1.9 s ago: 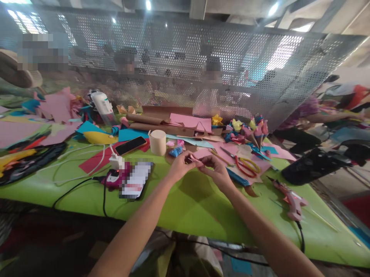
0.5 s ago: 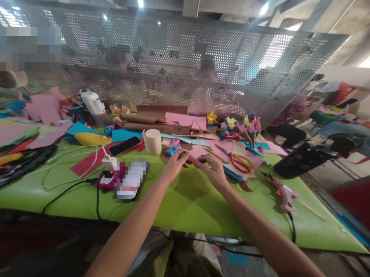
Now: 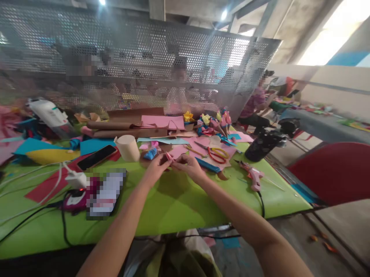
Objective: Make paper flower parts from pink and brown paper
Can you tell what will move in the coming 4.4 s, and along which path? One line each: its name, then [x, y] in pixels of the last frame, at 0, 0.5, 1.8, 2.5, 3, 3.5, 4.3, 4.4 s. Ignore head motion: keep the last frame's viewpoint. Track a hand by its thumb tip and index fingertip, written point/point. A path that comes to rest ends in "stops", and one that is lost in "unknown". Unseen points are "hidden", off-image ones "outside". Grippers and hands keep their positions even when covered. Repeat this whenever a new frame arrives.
small pink paper petal: [171, 158] [169, 158] [165, 178] [165, 178] [165, 178] [161, 178] [184, 148] [186, 149]
left hand: [174, 159]/[173, 156] [172, 159]/[171, 155] [158, 158]/[158, 161] [167, 163]/[170, 164] [161, 162]/[163, 163] [162, 160]/[163, 162] [157, 155]/[159, 157] [158, 156]/[161, 158]
right hand: [172, 163]/[176, 165] [174, 164]/[173, 165] [176, 167]/[176, 169] [178, 176]/[174, 179] [175, 173]/[174, 174] [165, 188]/[163, 189] [187, 154]/[188, 155] [191, 153]/[191, 154]

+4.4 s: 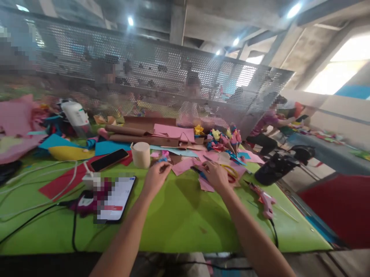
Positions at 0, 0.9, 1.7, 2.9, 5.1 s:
small brown paper rectangle: hidden hidden [220, 150] [197, 191] [211, 152]
left hand: [172, 166]/[173, 168] [192, 189]/[194, 180] [185, 172]/[181, 157] [186, 191]/[185, 188] [183, 202]/[187, 193]

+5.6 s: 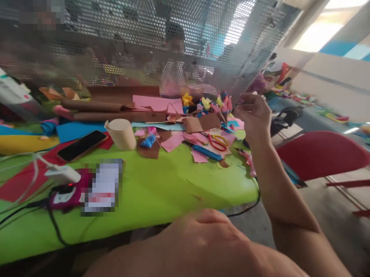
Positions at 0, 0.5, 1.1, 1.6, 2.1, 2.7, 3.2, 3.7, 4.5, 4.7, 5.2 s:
large brown paper sheet: [103, 107] [103, 107] [106, 105] [107, 95] [167, 59] [176, 154] [177, 162] [185, 154] [254, 183] [239, 172] [201, 150]

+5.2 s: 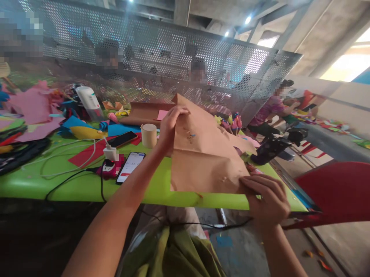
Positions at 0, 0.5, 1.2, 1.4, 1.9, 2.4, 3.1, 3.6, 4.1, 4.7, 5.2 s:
large brown paper sheet: [205, 150] [190, 155] stops
left hand: [180, 118]/[188, 115] [180, 166]/[189, 157] [200, 194]/[201, 178] [200, 195]/[201, 178] [201, 194]/[202, 178] [202, 195]/[202, 179] [208, 203]/[212, 187] [209, 204]/[212, 188] [205, 187]/[210, 184] [205, 186]/[211, 178] [206, 186]/[212, 179]
right hand: [244, 182]/[240, 181] [213, 192]/[206, 186] [212, 189]/[211, 190] [213, 189]/[212, 191] [213, 188]/[213, 191] [214, 190]/[214, 193] [214, 189]/[213, 192] [227, 195]/[226, 198] [248, 208]/[243, 203] [215, 182]/[211, 183] [214, 181]/[213, 184]

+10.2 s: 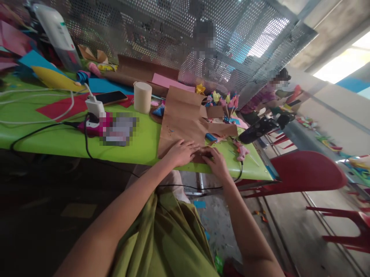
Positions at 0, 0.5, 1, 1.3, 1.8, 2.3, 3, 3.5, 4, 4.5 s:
left hand: [195, 154]/[201, 149] [194, 154]/[201, 151] [195, 155]/[202, 150] [196, 154]/[202, 150] [196, 154]/[201, 149] [196, 154]/[201, 150] [195, 154]/[202, 149] [187, 138]/[195, 134] [182, 154]/[185, 144] [182, 155]/[185, 145]
right hand: [203, 156]/[201, 155] [202, 154]/[199, 155] [218, 170]/[218, 169] [206, 160]/[202, 159] [207, 162]/[202, 161] [205, 159]/[205, 159] [206, 156]/[202, 152] [206, 157]/[202, 156] [189, 156]/[192, 156] [190, 155]/[189, 158]

